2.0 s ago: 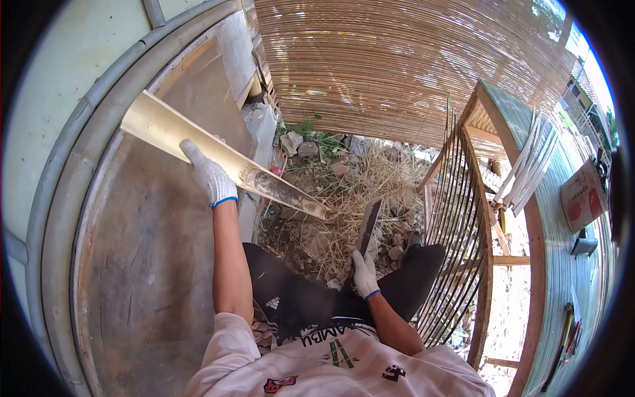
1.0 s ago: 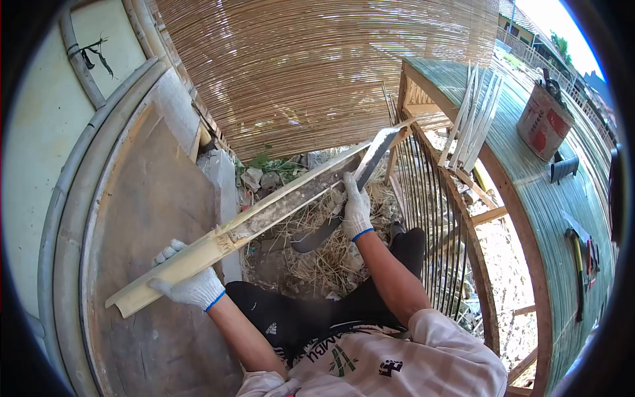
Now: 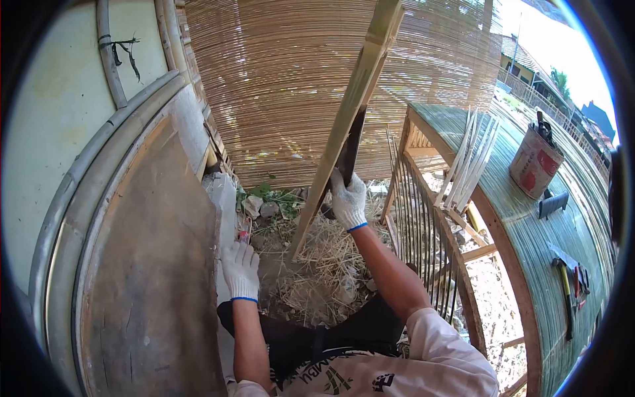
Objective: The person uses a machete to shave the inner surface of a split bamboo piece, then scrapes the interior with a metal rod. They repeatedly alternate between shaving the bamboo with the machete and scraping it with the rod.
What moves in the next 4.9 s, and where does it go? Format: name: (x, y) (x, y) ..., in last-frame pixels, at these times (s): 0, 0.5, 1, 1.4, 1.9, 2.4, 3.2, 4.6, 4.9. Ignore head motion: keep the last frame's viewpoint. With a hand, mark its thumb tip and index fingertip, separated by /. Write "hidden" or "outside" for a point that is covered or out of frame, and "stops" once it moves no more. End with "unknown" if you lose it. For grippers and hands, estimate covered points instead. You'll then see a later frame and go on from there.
split bamboo piece: (343, 124) (255, 156) (235, 201) (241, 215) (241, 209) (238, 210) (237, 215) (235, 221) (232, 220)
machete: (350, 151) (282, 192) (296, 219) (272, 238) (258, 235) (271, 243) (256, 242) (258, 256) (249, 251)
left hand: (220, 248)/(238, 242) (202, 60)/(223, 51) (186, 163)/(201, 154) (222, 226)/(217, 220) (180, 202)/(227, 181) (184, 196)/(226, 186) (177, 208)/(228, 190) (173, 219)/(222, 198) (169, 218)/(215, 194)
right hand: (333, 170)/(332, 169) (286, 200)/(284, 191) (298, 239)/(295, 239) (288, 261)/(278, 263) (281, 260)/(278, 268) (291, 263)/(283, 275) (279, 267)/(277, 268) (278, 277)/(277, 273) (278, 284)/(271, 284)

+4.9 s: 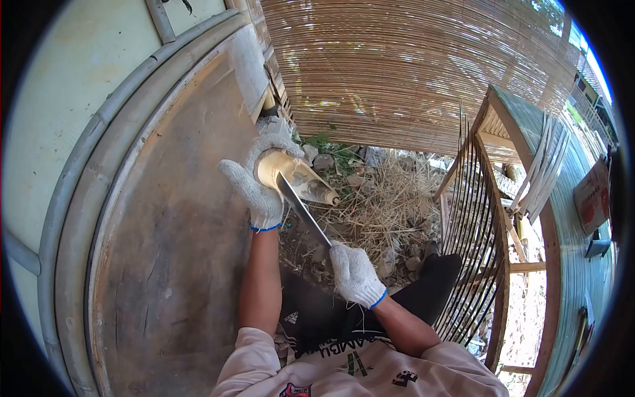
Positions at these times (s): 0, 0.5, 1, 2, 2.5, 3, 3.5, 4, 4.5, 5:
left hand: (214, 166)/(276, 142) (215, 170)/(277, 145) (218, 172)/(282, 147) (213, 174)/(278, 146) (213, 172)/(273, 145) (215, 171)/(273, 144) (212, 176)/(272, 149) (220, 177)/(289, 152) (213, 182)/(267, 155) (209, 182)/(277, 151)
right hand: (332, 258)/(323, 255) (332, 256)/(326, 258) (338, 247)/(331, 253) (338, 235)/(333, 237) (336, 238)/(334, 240) (332, 241)/(331, 238) (335, 245)/(326, 240) (335, 254)/(329, 259) (338, 251)/(332, 245) (332, 246)/(329, 242)

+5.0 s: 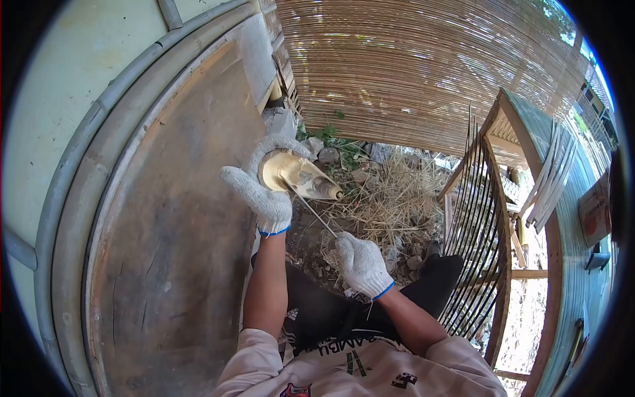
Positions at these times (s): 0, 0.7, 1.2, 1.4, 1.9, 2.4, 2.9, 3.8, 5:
machete: (314, 212) (317, 214) (314, 212) (322, 214) (335, 225) (318, 220) (315, 212) (313, 210) (328, 231)
left hand: (214, 176)/(287, 145) (221, 171)/(293, 148) (215, 171)/(282, 144) (217, 176)/(282, 148) (211, 178)/(275, 149) (205, 180)/(273, 148) (208, 182)/(268, 151) (214, 175)/(276, 148) (213, 176)/(286, 155)
right hand: (338, 245)/(336, 240) (347, 247)/(343, 248) (344, 251)/(336, 246) (340, 251)/(333, 246) (342, 258)/(333, 254) (338, 258)/(333, 248) (334, 261)/(332, 254) (339, 258)/(339, 257) (342, 260)/(335, 251)

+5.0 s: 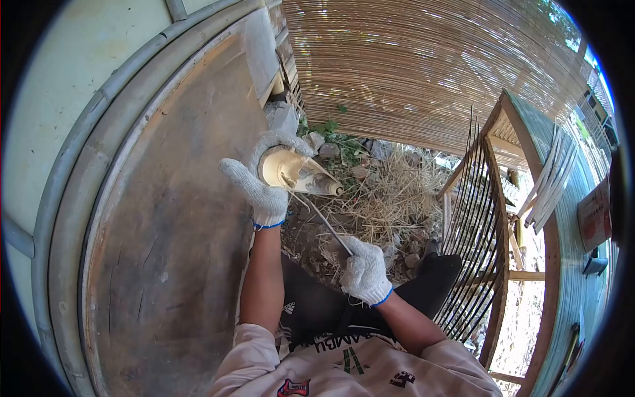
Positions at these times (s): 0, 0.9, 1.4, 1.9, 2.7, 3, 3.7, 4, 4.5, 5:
split bamboo piece: (297, 173) (300, 174) (301, 172) (300, 173) (299, 168) (294, 169) (291, 174) (291, 176) (284, 175) (285, 177)
machete: (326, 224) (324, 221) (313, 212) (317, 204) (314, 202) (315, 208) (322, 213) (308, 212) (335, 221) (360, 204)
left hand: (213, 165)/(287, 146) (220, 164)/(287, 140) (221, 160)/(284, 141) (221, 158)/(286, 139) (220, 153)/(284, 129) (213, 159)/(279, 137) (208, 166)/(272, 143) (204, 167)/(269, 144) (194, 172)/(253, 145) (197, 182)/(257, 148)
right hand: (340, 254)/(333, 245) (341, 258)/(338, 249) (341, 256)/(338, 248) (346, 244)/(341, 240) (341, 235)/(340, 230) (350, 244)/(349, 237) (347, 249)/(343, 245) (338, 244)/(340, 242) (362, 254)/(359, 262) (372, 241)/(356, 247)

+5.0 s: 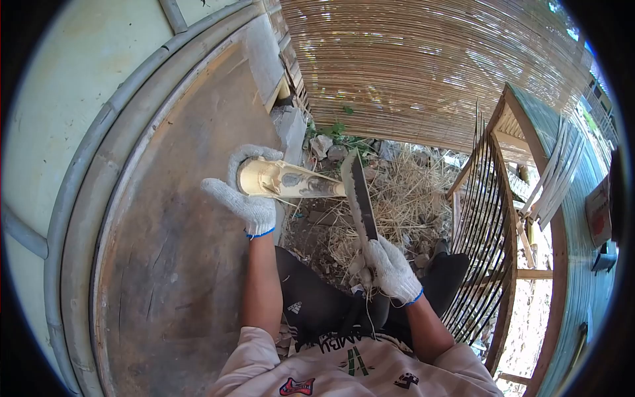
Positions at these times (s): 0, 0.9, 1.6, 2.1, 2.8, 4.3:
split bamboo piece: (284, 181) (293, 110) (306, 154) (295, 160) (290, 153) (273, 162)
machete: (360, 204) (393, 166) (366, 170) (325, 149) (323, 140) (304, 146)
left hand: (201, 187)/(256, 153) outside (221, 33)/(315, 57) (210, 47)/(310, 69) (208, 47)/(299, 65) (182, 66)/(276, 74)
right hand: (372, 241)/(357, 247) (390, 216)/(384, 212) (377, 213)/(372, 212) (345, 190)/(348, 183) (342, 182)/(347, 177) (322, 181)/(325, 177)

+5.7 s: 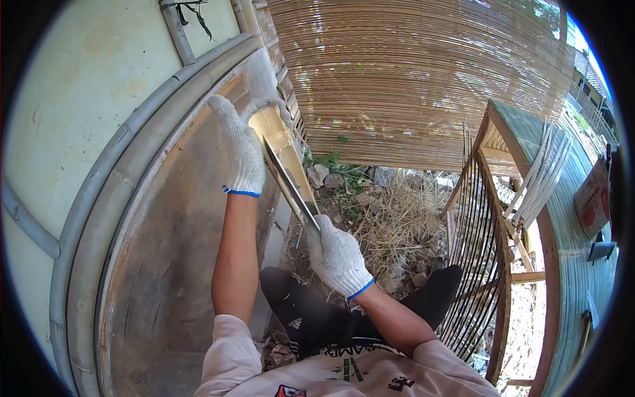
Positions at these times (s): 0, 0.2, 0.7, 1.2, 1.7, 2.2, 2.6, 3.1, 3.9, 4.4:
split bamboo piece: (286, 171) (276, 174) (280, 177) (284, 181) (279, 181) (278, 182) (279, 188) (288, 192) (294, 189) (287, 188)
machete: (293, 189) (296, 193) (285, 201) (312, 189) (303, 194) (284, 205) (318, 177) (313, 183) (321, 179) (368, 190)
left hand: (210, 103)/(272, 107) (202, 112)/(265, 106) (201, 114)/(268, 116) (208, 111)/(269, 115) (204, 117)/(266, 117) (201, 118)/(261, 118) (196, 121)/(254, 116) (213, 111)/(278, 117) (241, 110)/(284, 109) (218, 110)/(279, 113)
right hand: (314, 235)/(316, 224) (312, 238)/(309, 231) (308, 244)/(311, 232) (320, 241)/(322, 226) (316, 244)/(317, 239) (310, 235)/(316, 226) (337, 218)/(339, 209) (331, 214)/(332, 209) (335, 211)/(338, 215) (352, 221)/(349, 214)

